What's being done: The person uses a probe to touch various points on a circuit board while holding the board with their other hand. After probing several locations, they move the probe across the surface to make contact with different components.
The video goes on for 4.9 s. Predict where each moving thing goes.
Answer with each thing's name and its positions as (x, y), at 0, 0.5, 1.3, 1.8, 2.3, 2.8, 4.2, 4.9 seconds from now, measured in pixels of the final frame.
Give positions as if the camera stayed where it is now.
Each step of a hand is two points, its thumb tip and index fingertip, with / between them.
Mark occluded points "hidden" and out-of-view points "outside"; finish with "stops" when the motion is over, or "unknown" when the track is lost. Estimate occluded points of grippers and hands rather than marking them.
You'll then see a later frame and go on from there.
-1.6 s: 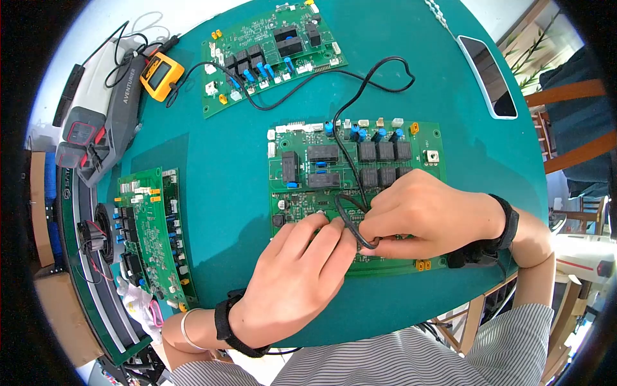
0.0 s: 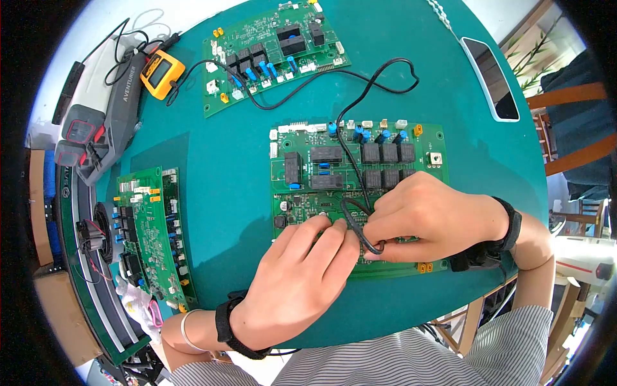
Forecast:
black cabled test probe: (366, 242) (363, 242) (363, 241) (360, 243) (371, 234) (447, 210) (479, 217) (476, 215)
right hand: (373, 259)/(372, 245) (372, 260)/(372, 244) (372, 258)/(371, 244) (370, 258)/(365, 244) (370, 258)/(367, 245) (427, 222)/(439, 210) (434, 235)/(448, 221) (437, 228)/(447, 218)

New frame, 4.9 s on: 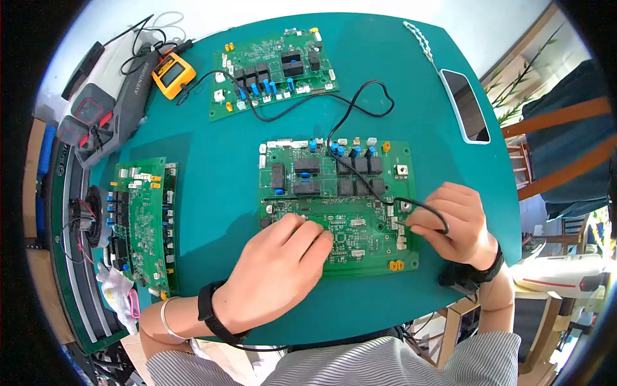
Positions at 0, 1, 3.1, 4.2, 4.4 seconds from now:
black cabled test probe: (441, 217) (438, 209) (437, 222) (437, 202) (415, 186)
right hand: (406, 229)/(413, 219) (408, 223)/(420, 217) (403, 226)/(410, 214) (412, 217)/(422, 205) (399, 203)/(416, 193)

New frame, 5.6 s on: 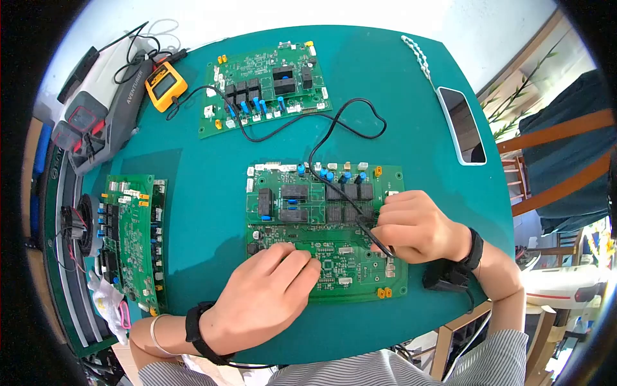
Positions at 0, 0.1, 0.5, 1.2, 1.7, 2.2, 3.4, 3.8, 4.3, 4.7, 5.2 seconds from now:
black cabled test probe: (382, 247) (386, 246) (408, 229) (403, 230) (401, 225) (404, 215) (401, 224) (409, 214) (403, 217) (410, 199) (411, 198)
right hand: (375, 250)/(376, 243) (375, 247)/(377, 241) (388, 237)/(395, 227) (385, 248)/(389, 234) (383, 243)/(386, 230) (380, 236)/(395, 225) (380, 237)/(390, 227) (378, 234)/(392, 223) (379, 231)/(387, 224) (376, 223)/(387, 218) (377, 217)/(386, 216)

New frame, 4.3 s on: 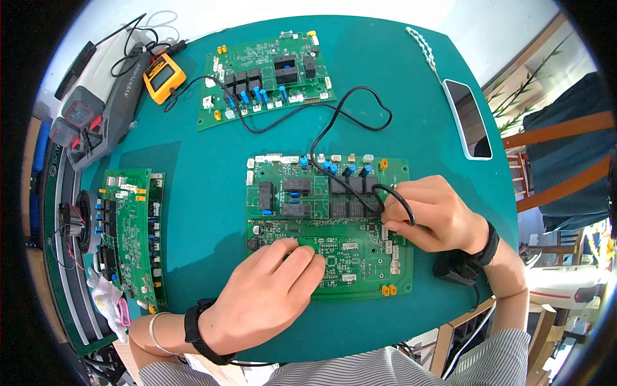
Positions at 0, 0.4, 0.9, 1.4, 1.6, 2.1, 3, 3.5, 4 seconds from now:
black cabled test probe: (410, 212) (417, 194) (418, 192) (418, 191) (417, 190) (416, 190) (414, 189) (413, 189) hidden
right hand: (385, 227)/(393, 219) (381, 218)/(393, 213) (382, 211)/(392, 211) stops

